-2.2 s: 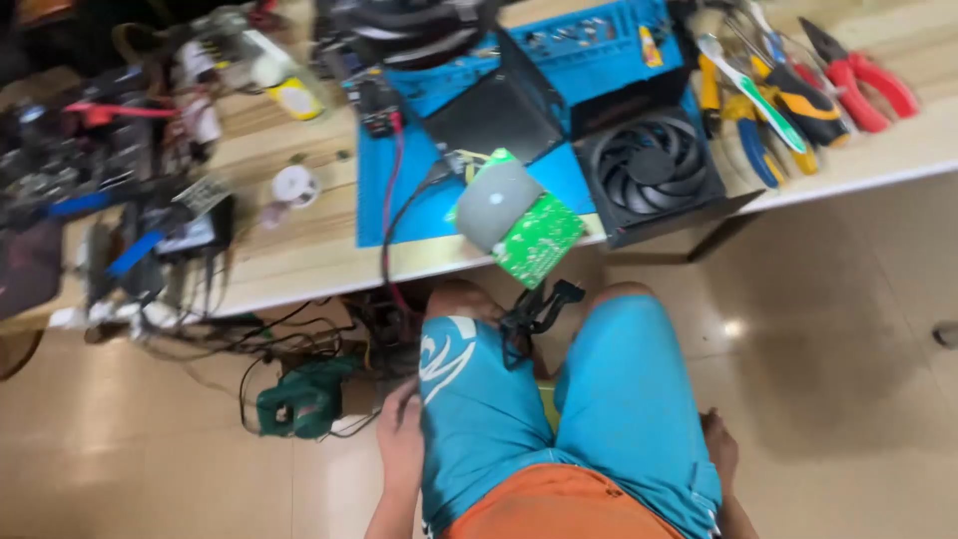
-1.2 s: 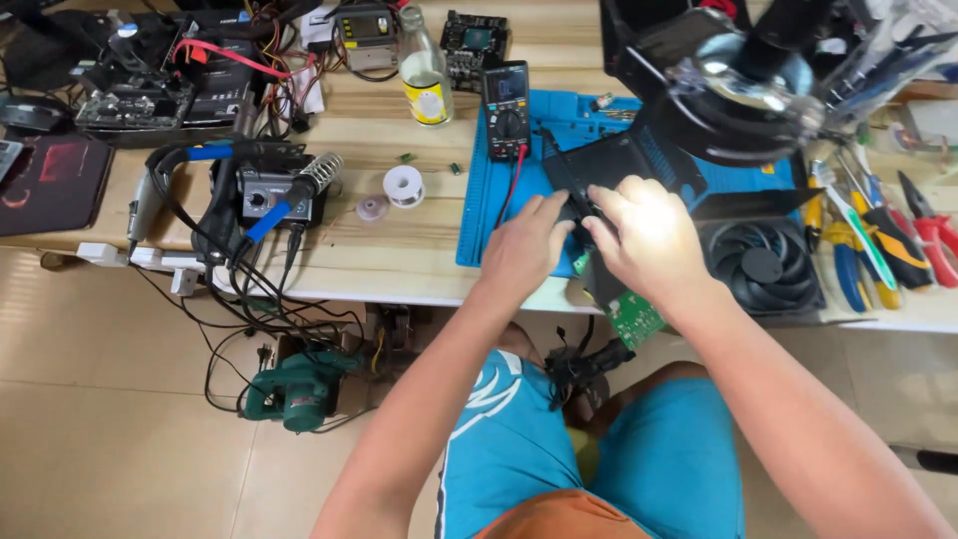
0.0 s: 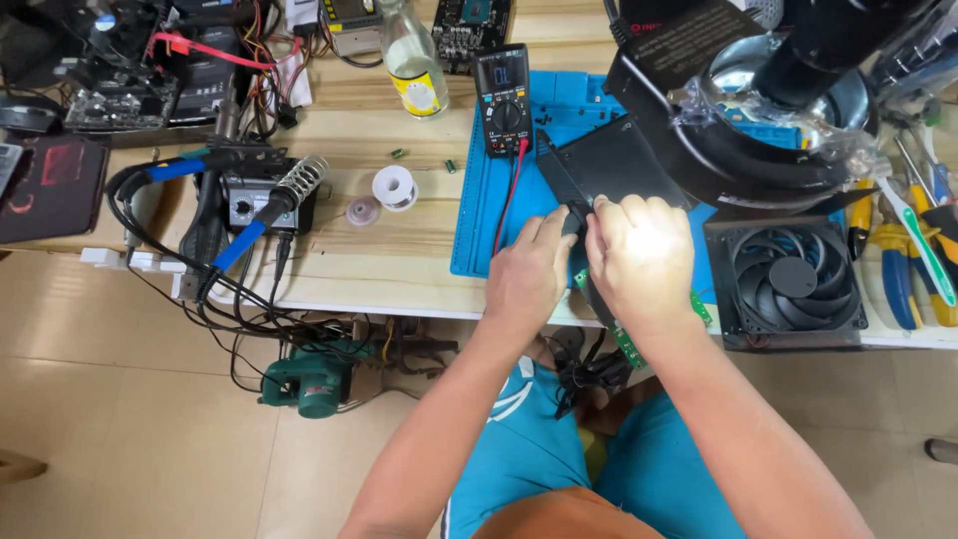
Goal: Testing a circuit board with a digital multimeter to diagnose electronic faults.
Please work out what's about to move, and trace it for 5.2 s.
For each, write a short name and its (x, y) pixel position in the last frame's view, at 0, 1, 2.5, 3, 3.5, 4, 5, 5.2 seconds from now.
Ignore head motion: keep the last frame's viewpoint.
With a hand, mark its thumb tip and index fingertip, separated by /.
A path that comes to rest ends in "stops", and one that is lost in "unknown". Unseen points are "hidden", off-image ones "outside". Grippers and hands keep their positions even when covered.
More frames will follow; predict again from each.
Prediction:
green circuit board with cable bundle: (621, 317) (618, 322) (619, 293) (604, 279) (601, 277) (605, 274) (597, 280) (599, 279)
black metal power supply case: (611, 168) (614, 177) (627, 196) (628, 201) (672, 222) (721, 211) stops
black power cord plug: (570, 225) (423, 337) hidden hidden hidden hidden hidden hidden
left hand: (571, 239)/(567, 209) (433, 348)/(429, 317) (595, 315)/(568, 254) (599, 208)/(550, 162) (599, 175)/(599, 170) (684, 353)/(646, 248) (675, 339)/(673, 240) (666, 335)/(674, 240)
right hand: (593, 219)/(602, 203) (583, 227)/(595, 207) (639, 356)/(658, 326) (655, 344)/(669, 320) (667, 333)/(685, 309) (675, 343)/(665, 318) (683, 304)/(681, 300) (692, 304)/(681, 299)

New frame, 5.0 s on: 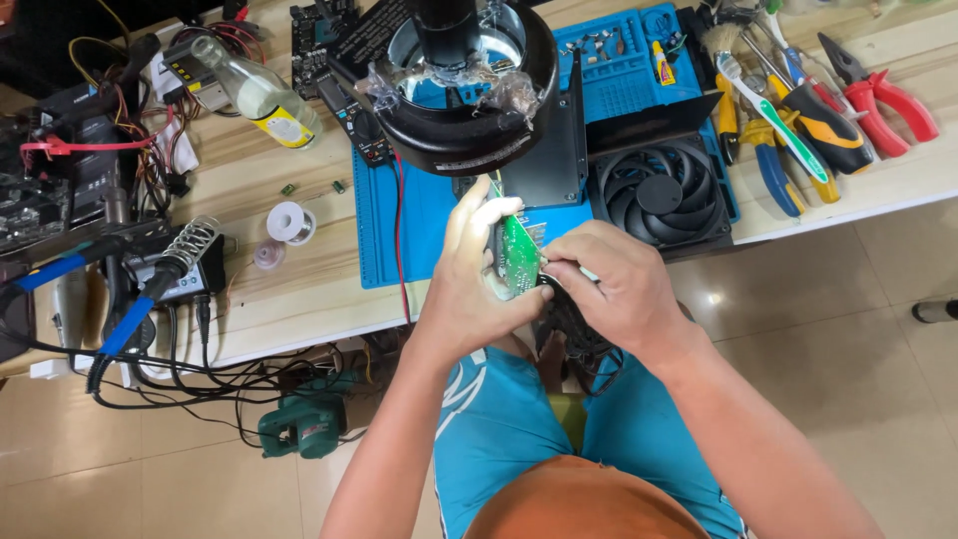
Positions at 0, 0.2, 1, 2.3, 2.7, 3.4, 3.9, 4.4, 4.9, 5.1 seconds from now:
green circuit board with cable bundle: (516, 252) (517, 251) (507, 252) (493, 251) (493, 249) (497, 253) (485, 252) (484, 244) (463, 223) (492, 218)
black cover with cooling fan: (659, 193) (650, 189) (652, 194) (952, 78) outside outside hidden hidden hidden hidden
black metal power supply case: (542, 168) (542, 168) (542, 168) (542, 168) (542, 168) (542, 168) (522, 172) (564, 157) (584, 139) (601, 131)
left hand: (550, 294)/(519, 202) (542, 293)/(521, 201) (536, 304)/(519, 220) (503, 305)/(490, 237) (503, 305)/(486, 235) (507, 305)/(490, 241) (482, 309)/(475, 241) (456, 277)/(460, 238) (416, 247)/(413, 279) (440, 237)/(425, 273)
right hand: (548, 259)/(545, 255) (551, 257)/(540, 255) (564, 267)/(564, 256) (918, 176)/(909, 176) outside (846, 196)/(858, 158) (574, 198)/(567, 159) (594, 202)/(617, 175) (585, 220)/(616, 178) (603, 207)/(628, 159)

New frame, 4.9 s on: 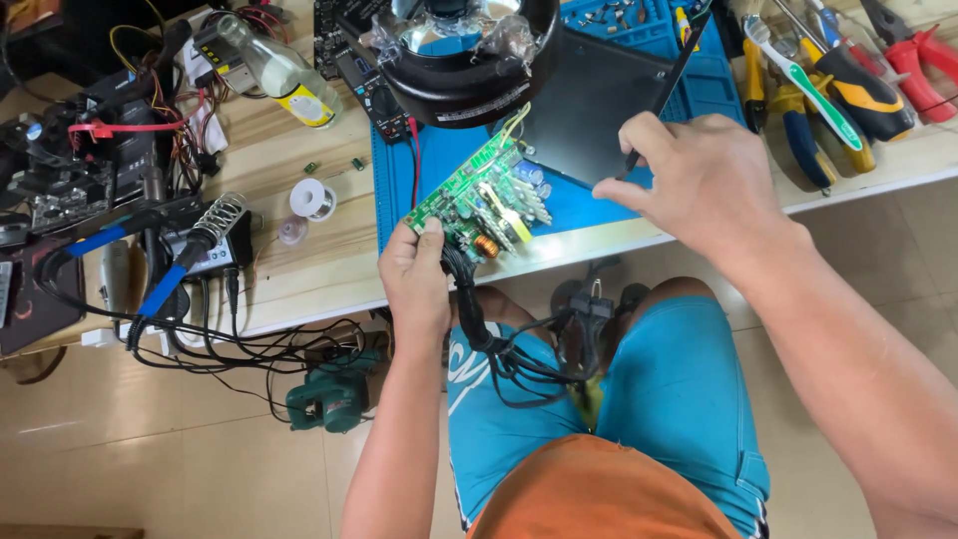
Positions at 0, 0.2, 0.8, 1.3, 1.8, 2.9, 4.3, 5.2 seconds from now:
green circuit board with cable bundle: (479, 198) (508, 194) (528, 189) (529, 182) (526, 191) stops
black metal power supply case: (599, 105) (618, 96) (596, 104) stops
left hand: (432, 222)/(429, 253) (456, 213)/(441, 248) (487, 208)/(496, 202) (497, 215)/(497, 198) (484, 219)/(480, 189) (487, 211)/(477, 179) (519, 233)/(482, 186) (514, 228)/(484, 176)
right hand: (603, 194)/(635, 150) (622, 181)/(649, 131) (598, 188)/(633, 131) (544, 233)/(570, 137) (549, 235)/(577, 161) (549, 237)/(579, 169) (540, 226)/(572, 163) (553, 224)/(573, 159)

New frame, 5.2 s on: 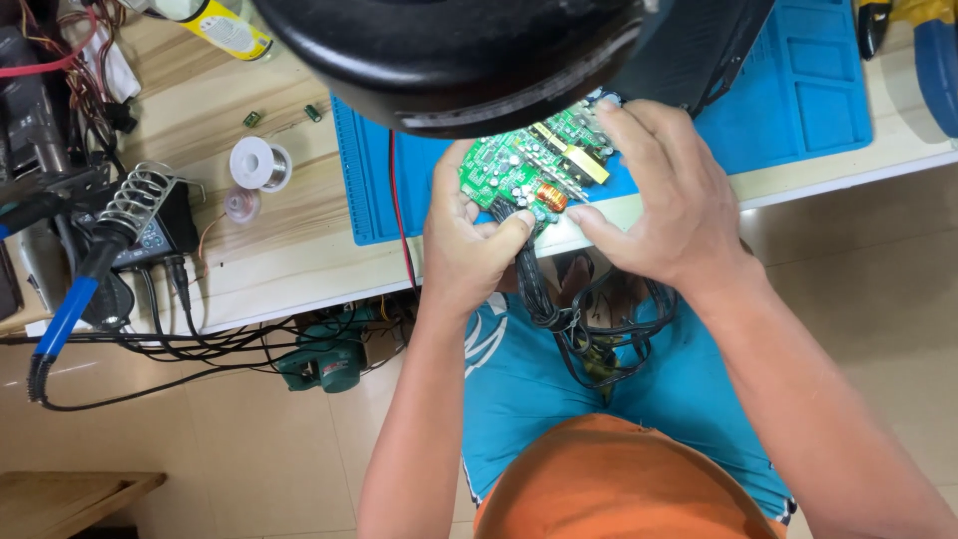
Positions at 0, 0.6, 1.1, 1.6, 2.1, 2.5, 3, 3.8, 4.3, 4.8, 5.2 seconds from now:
green circuit board with cable bundle: (539, 162) (543, 159) (547, 167) (545, 172) (548, 159) (554, 142) (586, 166) (586, 182) (534, 190) (545, 190) (592, 160)
left hand: (525, 211)/(482, 136) (527, 217)/(472, 126) (532, 218)/(471, 130) (530, 221)/(466, 140) (497, 205)/(483, 163) (507, 201)/(502, 182) (633, 249)/(632, 217) (599, 272)/(615, 253) (523, 264)/(497, 250) (581, 268)/(556, 249) (628, 244)/(631, 229)
right hand: (577, 201)/(610, 115) (558, 214)/(565, 216) (561, 213)/(565, 228) (565, 221)/(569, 225) (568, 229)/(581, 212) (583, 218)/(606, 193) (707, 176)/(633, 152) (654, 214)/(617, 168) (536, 290)/(571, 176) (541, 291)/(591, 169) (628, 196)/(617, 157)

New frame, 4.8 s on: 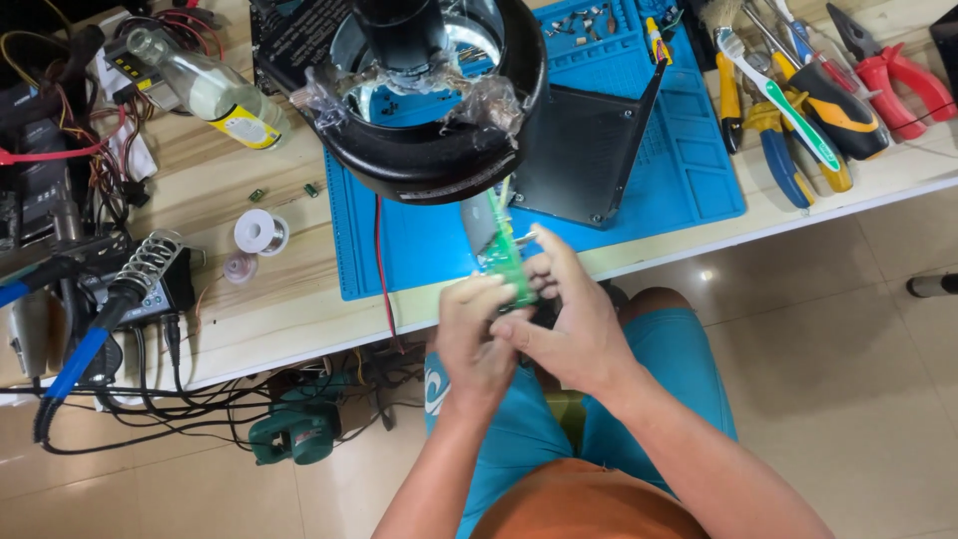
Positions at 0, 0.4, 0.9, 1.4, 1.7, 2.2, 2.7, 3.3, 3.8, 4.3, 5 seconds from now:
green circuit board with cable bundle: (498, 243) (534, 219) (534, 221) (524, 234) (520, 235) (490, 229) (473, 213) (511, 224) (540, 225) stops
left hand: (530, 304)/(509, 288) (565, 284)/(565, 270) (558, 297)/(545, 268) (532, 301)/(488, 257) (526, 304)/(497, 266) (466, 287)/(453, 254) (432, 280)/(432, 251) (493, 292)/(470, 253) (540, 299)/(529, 270) (538, 297)/(530, 271) (512, 350)/(496, 312)
right hand: (498, 322)/(534, 227) (563, 246)/(554, 218) (596, 245)/(583, 237) (579, 255)/(564, 253) (574, 275)/(586, 234) (519, 317)/(529, 262) (493, 300)/(510, 235) (573, 276)/(576, 231) (617, 268)/(599, 219) (587, 261)/(596, 217) (595, 323)/(615, 263)

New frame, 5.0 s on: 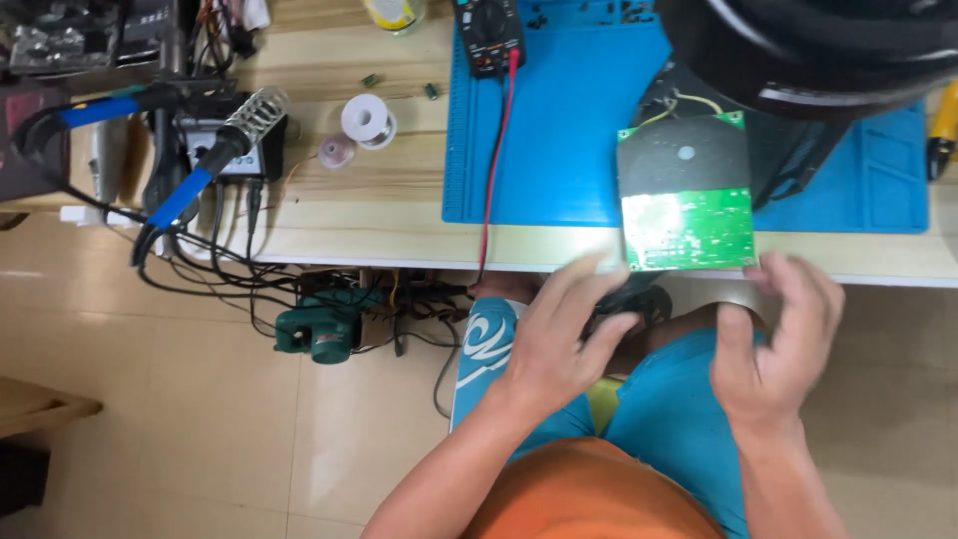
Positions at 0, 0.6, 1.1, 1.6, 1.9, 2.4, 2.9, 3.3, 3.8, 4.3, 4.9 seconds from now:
red multimeter probe: hidden hidden (538, 455) (759, 495) (758, 493) (653, 454) (479, 299) (556, 354) (515, 353) (640, 519) (510, 454)
black multimeter probe: hidden hidden (568, 448) (753, 488) (768, 529) (717, 480) (750, 455) (709, 459) (639, 458) (669, 419) (666, 449)
left hand: (622, 316)/(616, 272) (476, 323)/(480, 316) (445, 328)/(461, 313) (490, 353)/(489, 325) (531, 432)/(530, 400) (651, 467)/(678, 450) (492, 300)/(506, 266) (536, 350)/(567, 316) (556, 378)/(501, 329) (663, 535)/(676, 535) (557, 476)/(554, 456)
right hand: (728, 315)/(766, 259) (574, 420)/(558, 392) (537, 450)/(543, 459) (754, 499)/(736, 454) (721, 481)/(716, 481) (665, 515)/(653, 524) (734, 494)/(736, 468) outside/(720, 482) (660, 483)/(665, 479) (669, 433)/(659, 428) (679, 461)/(680, 400)

